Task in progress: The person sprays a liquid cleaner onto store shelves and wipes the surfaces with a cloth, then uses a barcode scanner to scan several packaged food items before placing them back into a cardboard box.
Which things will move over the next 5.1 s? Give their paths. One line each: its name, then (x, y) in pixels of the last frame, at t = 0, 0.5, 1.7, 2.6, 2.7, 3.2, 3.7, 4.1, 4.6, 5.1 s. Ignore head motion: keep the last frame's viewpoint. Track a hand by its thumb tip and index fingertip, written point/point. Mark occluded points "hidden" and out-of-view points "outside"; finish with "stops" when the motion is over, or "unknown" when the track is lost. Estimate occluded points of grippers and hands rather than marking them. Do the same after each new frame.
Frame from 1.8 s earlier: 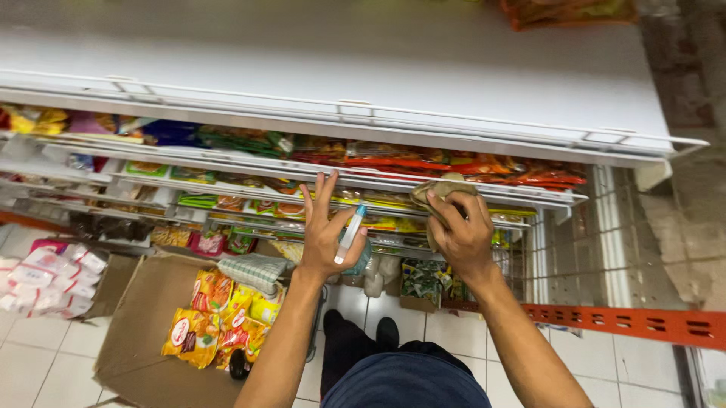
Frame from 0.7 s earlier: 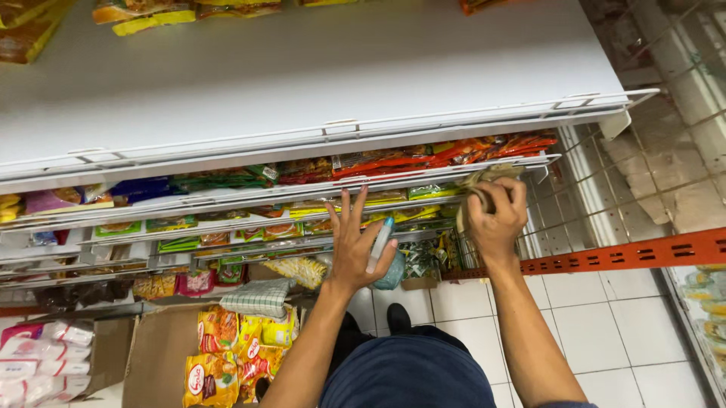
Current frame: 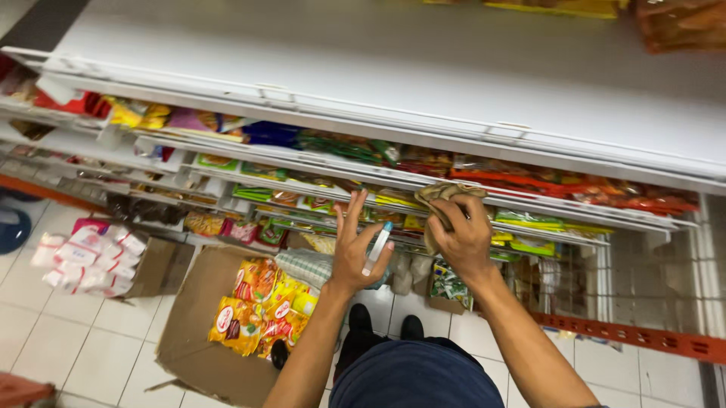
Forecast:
blue spray bottle: (375, 258) (325, 252) (374, 256) (324, 250) (307, 248) (250, 242) (189, 228) (228, 236) (262, 286) (290, 315)
beige cleaning cloth: (447, 202) (349, 185) (452, 214) (340, 192) (309, 184) (227, 175) (154, 156) (166, 162) (234, 220) (300, 252)
left hand: (390, 244)/(384, 229) (334, 231)/(330, 216) (389, 240)/(387, 224) (322, 227)/(321, 212) (300, 228)/(301, 213) (232, 220)/(238, 208) (150, 207)/(151, 193) (188, 208)/(194, 196) (216, 252)/(241, 225) (249, 276)/(289, 263)
right hand: (435, 213)/(437, 201) (348, 210)/(337, 197) (452, 224)/(454, 204) (344, 214)/(335, 200) (315, 209)/(306, 194) (237, 203)/(221, 188) (169, 185)/(152, 178) (186, 196)/(162, 182) (244, 238)/(251, 225) (311, 273)/(313, 251)

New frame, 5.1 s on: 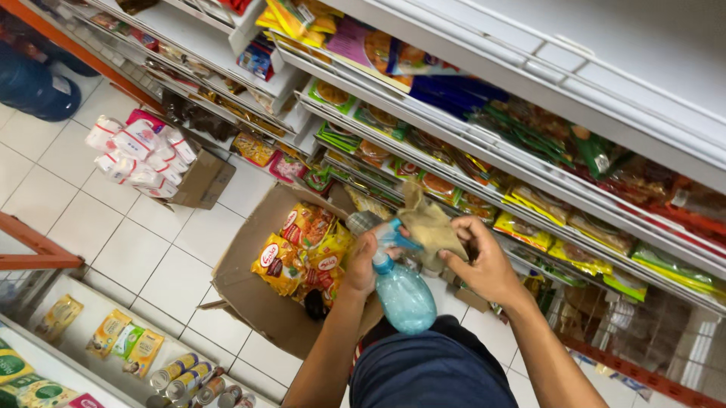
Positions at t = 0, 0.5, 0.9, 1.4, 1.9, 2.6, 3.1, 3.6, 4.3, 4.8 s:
blue spray bottle: (400, 289) (431, 306) (434, 308) (427, 306) (422, 299) (421, 300) (386, 218) (334, 184) (351, 170) (433, 214)
beige cleaning cloth: (429, 227) (465, 248) (467, 248) (457, 247) (456, 244) (467, 239) (411, 115) (292, 65) (349, 79) (450, 124)
left hand: (367, 236)/(403, 232) (417, 262)/(438, 249) (423, 265)/(451, 261) (420, 271)/(440, 262) (415, 255)/(431, 243) (375, 235)/(422, 233) (345, 160)/(379, 149) (283, 141)/(304, 122) (311, 122)/(338, 115) (415, 165)/(434, 157)
right hand: (441, 254)/(446, 230) (468, 260)/(476, 251) (467, 253)/(473, 246) (465, 249)/(472, 243) (471, 237)/(478, 232) (459, 246)/(461, 218) (424, 144)/(399, 105) (308, 99)/(288, 64) (358, 119)/(347, 89) (451, 161)/(446, 131)

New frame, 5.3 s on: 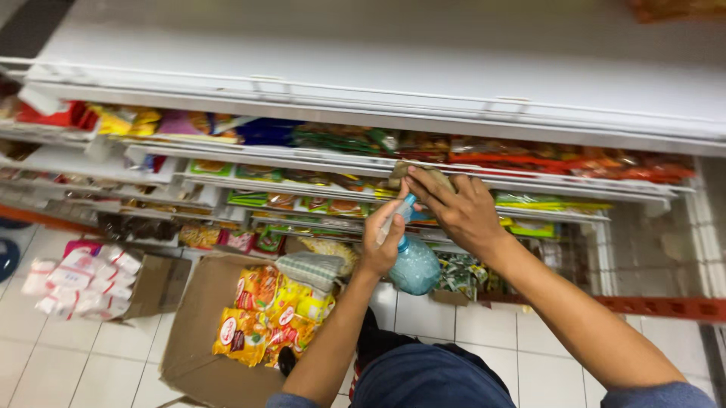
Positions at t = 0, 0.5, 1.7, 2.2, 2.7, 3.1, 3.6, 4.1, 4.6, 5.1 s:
blue spray bottle: (412, 256) (522, 263) (519, 250) (514, 257) (512, 259) (504, 259) (469, 261) (452, 260) (396, 252) (382, 254)
beige cleaning cloth: (420, 177) (568, 195) (569, 220) (600, 219) (606, 228) (532, 224) (499, 226) (477, 222) (453, 217) (433, 222)
left hand: (400, 216)/(414, 207) (548, 230)/(545, 223) (539, 250)/(527, 233) (546, 243)/(528, 221) (546, 244)/(527, 222) (536, 248)/(520, 227) (494, 252)/(480, 230) (473, 251)/(460, 230) (416, 245)/(406, 226) (406, 245)/(394, 225)
right hand: (432, 202)/(411, 176) (560, 220)/(557, 190) (573, 214)/(585, 210) (604, 217)/(618, 214) (609, 227)/(628, 223) (535, 227)/(541, 214) (501, 222)/(516, 215) (476, 218)/(488, 207) (453, 215)/(466, 207) (434, 223)/(444, 214)

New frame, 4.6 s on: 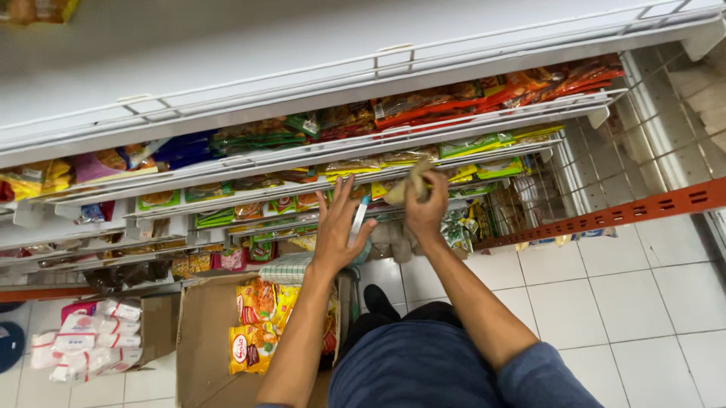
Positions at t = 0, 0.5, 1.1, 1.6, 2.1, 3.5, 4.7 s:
blue spray bottle: (360, 232) (346, 237) (298, 251) (260, 264) (265, 265) (440, 219) (382, 333)
beige cleaning cloth: (411, 185) (392, 194) (337, 200) (287, 212) (285, 211) (517, 169) (391, 284)
left hand: (376, 220)/(363, 204) (366, 223)/(351, 207) (310, 235)/(304, 222) (265, 245)/(262, 232) (263, 242)/(266, 228) (460, 199)/(445, 188) (378, 305)/(376, 291)
right hand: (410, 183)/(420, 172) (393, 195)/(400, 184) (346, 210)/(340, 198) (298, 224)/(286, 211) (297, 222)/(290, 214) (527, 160)/(537, 163) (390, 287)/(389, 276)

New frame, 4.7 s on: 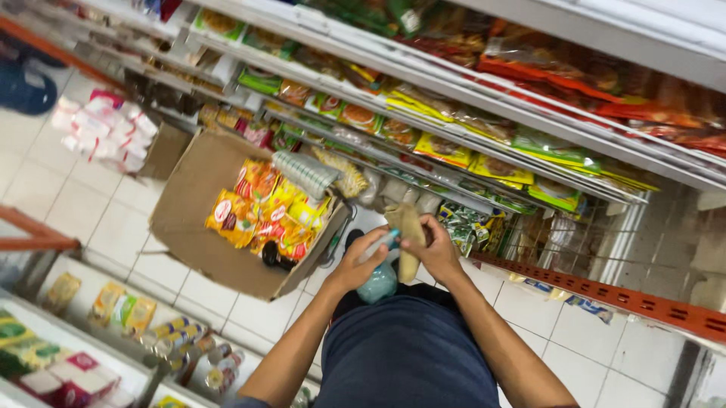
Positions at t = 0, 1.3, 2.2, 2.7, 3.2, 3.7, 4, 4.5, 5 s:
blue spray bottle: (377, 274) (313, 296) (180, 327) (168, 299) (182, 239) (180, 250) stops
beige cleaning cloth: (408, 238) (342, 232) (174, 274) (198, 250) (193, 256) stops
green and white checkered cloth: (304, 173) (304, 173) (304, 173) (304, 173) (304, 173) (304, 173) (304, 173) (297, 175) (315, 220)
left hand: (387, 248)/(391, 236) (276, 262)/(293, 254) (100, 329)/(116, 314) (106, 290)/(105, 281) (150, 240)/(142, 233) (155, 257)/(133, 245) (181, 260)/(171, 249) (248, 230)/(242, 219) (291, 217)/(299, 216)
right hand: (405, 239)/(410, 229) (355, 220)/(361, 215) (149, 278)/(151, 264) (186, 230)/(193, 210) (196, 273)/(199, 257) (200, 276)/(205, 261) (241, 244)/(247, 238) (286, 185)/(278, 175) (277, 203)/(293, 205)

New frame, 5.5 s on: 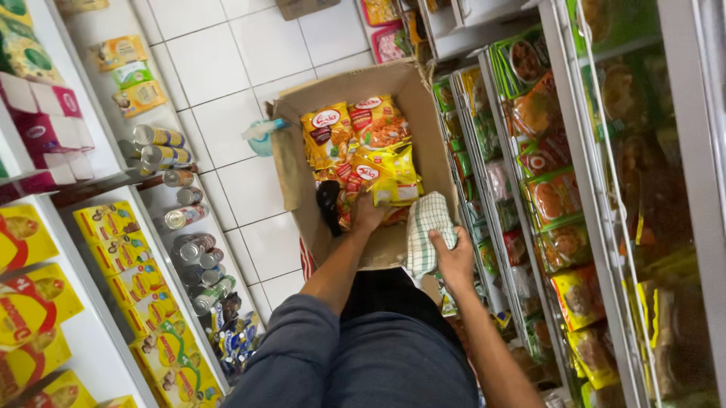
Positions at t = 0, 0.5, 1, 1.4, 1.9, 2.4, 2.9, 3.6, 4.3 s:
green and white checkered cloth: (429, 232) (423, 208) (378, 206) (351, 232) (326, 235) (355, 234) (399, 241) (383, 253) (417, 241)
yellow Sasa seasoning packet: (371, 184) (367, 202) (325, 217) (308, 223) (305, 201) (306, 224) (317, 238) (366, 221) (376, 232)
left hand: (386, 201)/(379, 192) (353, 222)/(355, 200) (306, 231)/(319, 181) (257, 203)/(339, 199) (241, 186)/(336, 186) (311, 210)/(345, 197) (311, 209)/(349, 213) (357, 225)/(369, 212) (370, 230)/(380, 214)
right hand: (431, 232)/(438, 233) (419, 220)/(426, 223) (359, 249)/(377, 247) (330, 309)/(334, 270) (321, 313)/(299, 274) (350, 298)/(353, 248) (419, 276)/(418, 247) (382, 296)/(387, 280) (435, 226)/(453, 221)

